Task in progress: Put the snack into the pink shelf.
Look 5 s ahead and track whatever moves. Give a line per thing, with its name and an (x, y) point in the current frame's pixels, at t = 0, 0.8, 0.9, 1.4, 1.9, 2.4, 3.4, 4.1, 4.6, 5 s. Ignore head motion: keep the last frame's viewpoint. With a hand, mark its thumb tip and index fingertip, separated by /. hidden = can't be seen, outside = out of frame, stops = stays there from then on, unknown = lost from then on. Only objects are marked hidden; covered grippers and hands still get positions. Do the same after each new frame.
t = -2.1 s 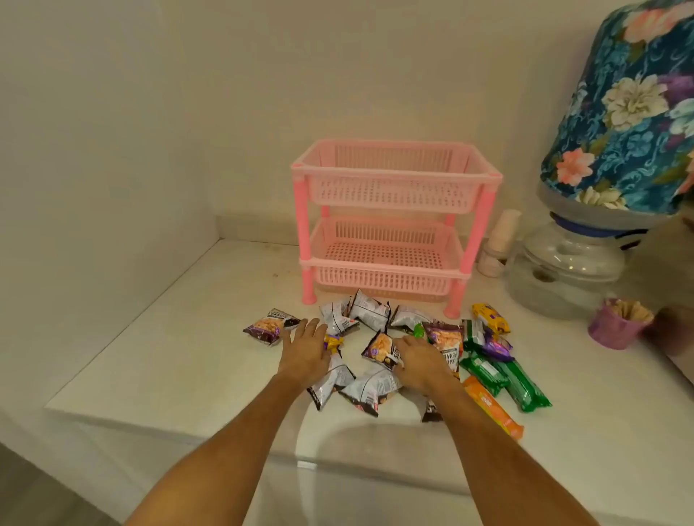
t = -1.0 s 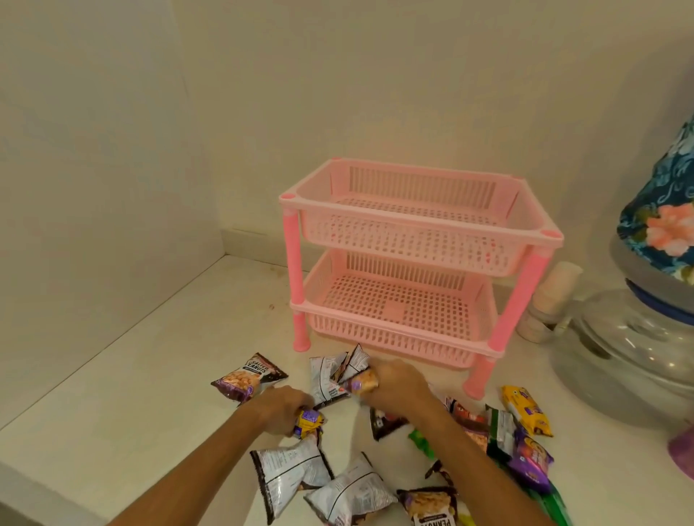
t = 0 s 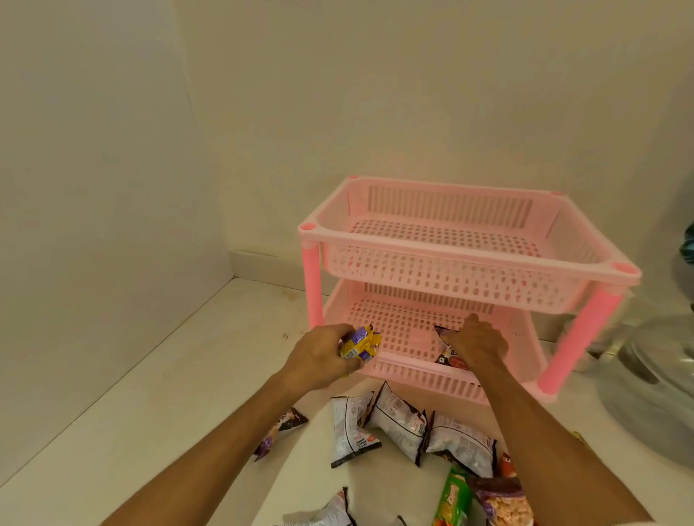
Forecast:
small yellow and purple snack packet: (360, 344) (367, 323) (365, 344) (355, 342) stops
small green and orange biscuit packet: (453, 499) (453, 499) (453, 499) (453, 499) outside (430, 481) (423, 216) (421, 260) (417, 270) (417, 270)
silver-backed peanuts packet: (351, 427) (351, 427) (351, 427) (351, 427) (362, 435) (360, 426) (365, 297) (370, 179) (373, 207) (354, 242)
left hand: (363, 357)/(358, 336) (369, 329)/(361, 326) (367, 332)/(362, 327) (401, 359)/(395, 348) (383, 431)/(369, 385) (353, 455)/(354, 393) (364, 328)/(366, 259) (369, 211)/(361, 145) (365, 232)/(368, 181) (362, 212)/(363, 184)
right hand: (448, 328)/(471, 327) (449, 399)/(453, 390) (446, 415)/(450, 408) (449, 469)/(467, 463) (420, 501)/(455, 475) (424, 467)/(433, 445) (410, 205)/(428, 194) (423, 233)/(435, 230) (396, 213)/(403, 194) (368, 329)/(370, 319)

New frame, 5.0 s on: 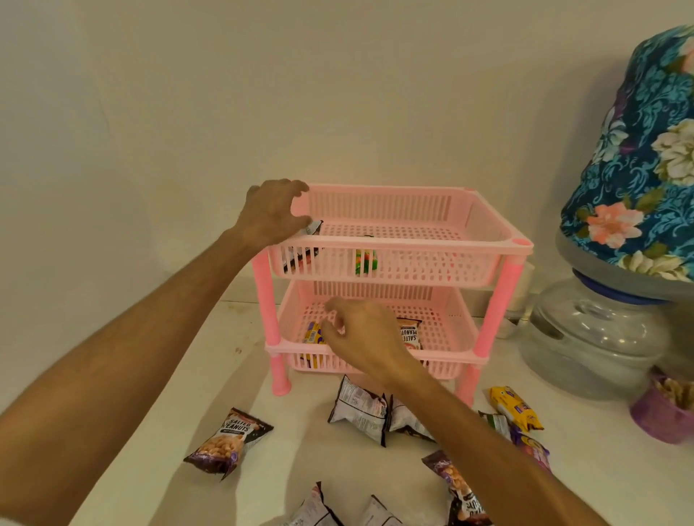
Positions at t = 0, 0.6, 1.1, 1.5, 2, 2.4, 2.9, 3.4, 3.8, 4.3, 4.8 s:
silver-backed peanuts packet: (360, 409) (360, 409) (350, 404) (350, 406) (338, 389) (341, 302) (428, 182) (454, 253) stops
salted peanuts packet: (229, 442) (229, 442) (221, 460) (242, 434) (262, 415) (307, 377) (338, 352) (386, 280) (413, 196) (403, 255) (403, 255)
left hand: (307, 214)/(305, 188) (324, 355)/(327, 348) (273, 422)/(259, 391) (249, 446)/(238, 415) (264, 424)/(262, 395) (302, 386)/(301, 353) (331, 360)/(333, 323) (381, 287)/(378, 245) (408, 203)/(396, 177) (419, 200)/(391, 192) (423, 293)/(422, 273)
right hand: (325, 320)/(326, 313) (363, 421)/(364, 394) (365, 431)/(364, 387) (366, 424)/(364, 389) (345, 398)/(352, 376) (342, 310)/(350, 290) (432, 182)/(451, 190) (451, 209)/(472, 214) (453, 204)/(471, 195) (447, 265)/(461, 252) (428, 375)/(432, 363)

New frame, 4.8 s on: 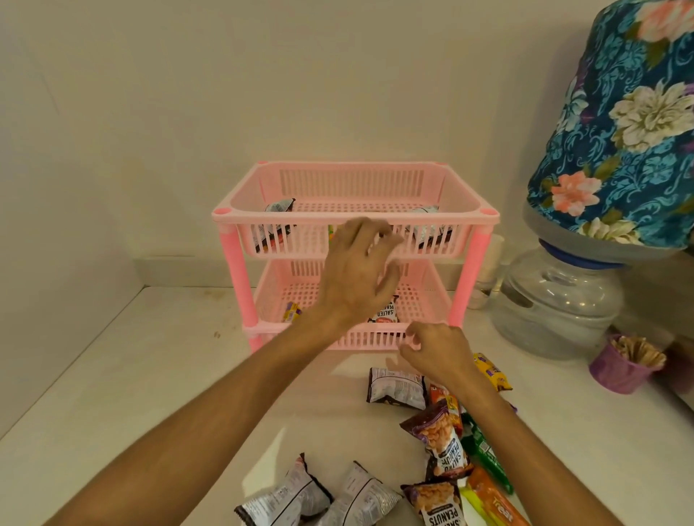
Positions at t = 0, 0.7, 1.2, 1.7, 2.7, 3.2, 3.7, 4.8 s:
silver-backed peanuts packet: (397, 388) (383, 388) (376, 397) (369, 362) (398, 280) (394, 281) (390, 282) (400, 285)
silver-backed peanuts packet: (285, 498) (277, 520) (290, 507) (304, 380) (324, 295) (329, 308) (321, 311) (321, 311)
silver-backed peanuts packet: (359, 499) (359, 499) (359, 499) (359, 499) (359, 499) (359, 499) (359, 499) (355, 522)
left hand: (393, 266)/(392, 246) (323, 489)/(316, 430) (284, 517)/(295, 449) (306, 390)/(302, 340) (326, 303)/(308, 282) (336, 302)/(314, 283) (337, 299)/(325, 272) (387, 480)/(368, 436)
right hand: (402, 345)/(406, 335) (402, 410)/(392, 365) (383, 404)/(385, 382) (367, 366)/(362, 343) (399, 279)/(407, 276) unknown

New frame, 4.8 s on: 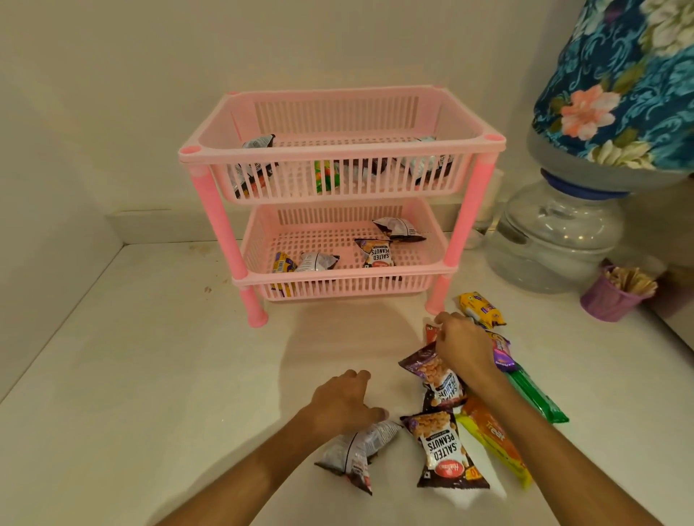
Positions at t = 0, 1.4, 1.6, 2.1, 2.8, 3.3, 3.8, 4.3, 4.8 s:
silver-backed peanuts packet: (359, 449) (346, 302) (342, 258) (346, 240) (354, 251) (348, 254) stops
small red and orange biscuit packet: (433, 334) (411, 316) (406, 302) (396, 240) (403, 251) (404, 251) (413, 256) stops
salted peanuts packet: (436, 376) (436, 376) (436, 376) (436, 376) (436, 376) (436, 376) (436, 376) (430, 370) (424, 368)
left hand: (388, 413)/(368, 376) (340, 301)/(331, 278) (337, 258)/(324, 240) (344, 238)/(329, 233) (348, 236)/(340, 224) (365, 311)/(372, 290) (363, 341)/(372, 319) (360, 313)/(364, 292) (422, 367)/(422, 355)
right hand: (444, 333)/(442, 322) (408, 321)/(414, 295) (399, 298)/(403, 275) (391, 243)/(400, 218) (396, 244)/(410, 237) (402, 245)/(406, 242) (413, 314)/(416, 299) (412, 359)/(434, 328) (409, 384)/(431, 327)

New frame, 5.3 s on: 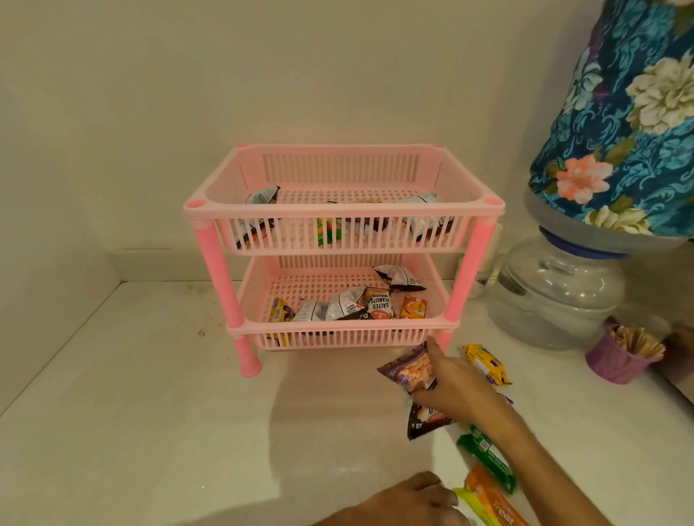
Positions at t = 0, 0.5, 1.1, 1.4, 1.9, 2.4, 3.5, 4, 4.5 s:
salted peanuts packet: (419, 386) (421, 249) (391, 170) (389, 175) (384, 179) (379, 184) stops
salted peanuts packet: (424, 459) (376, 350) (308, 144) (307, 164) (325, 188) stops
short green biscuit packet: (488, 458) (488, 458) (488, 458) (488, 458) (488, 458) (488, 458) (488, 458) (488, 458) (505, 467)
long green biscuit packet: (536, 462) (536, 462) (536, 462) (536, 462) (536, 462) hidden hidden (548, 485) (539, 470)
left hand: (434, 449)/(443, 478) (369, 323)/(392, 292) (314, 108)/(309, 111) (320, 129)/(305, 138) (337, 144)/(332, 126) (331, 301)/(337, 296) (400, 375)/(405, 364) (447, 439)/(462, 416) (476, 453)/(498, 434)
right hand: (411, 395)/(421, 334) (411, 249)/(397, 211) (377, 159)/(396, 157) (376, 170)/(395, 166) (346, 146)/(351, 132) (344, 324)/(347, 313) (434, 356)/(435, 347) (503, 434)/(526, 427) (533, 489)/(551, 468)

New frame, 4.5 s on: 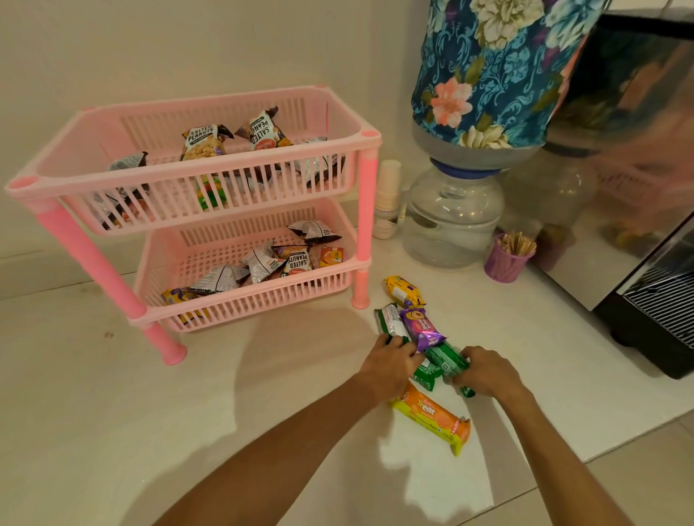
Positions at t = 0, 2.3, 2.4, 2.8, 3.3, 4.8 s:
short green biscuit packet: (423, 372) hidden hidden (184, 263) stops
long green biscuit packet: (452, 367) hidden hidden (235, 233) stops
orange and yellow biscuit packet: (433, 416) (433, 416) (433, 416) (433, 416) (437, 417) (252, 182)
purple biscuit packet: (421, 328) (421, 328) (421, 328) (421, 328) (408, 327) (359, 200)

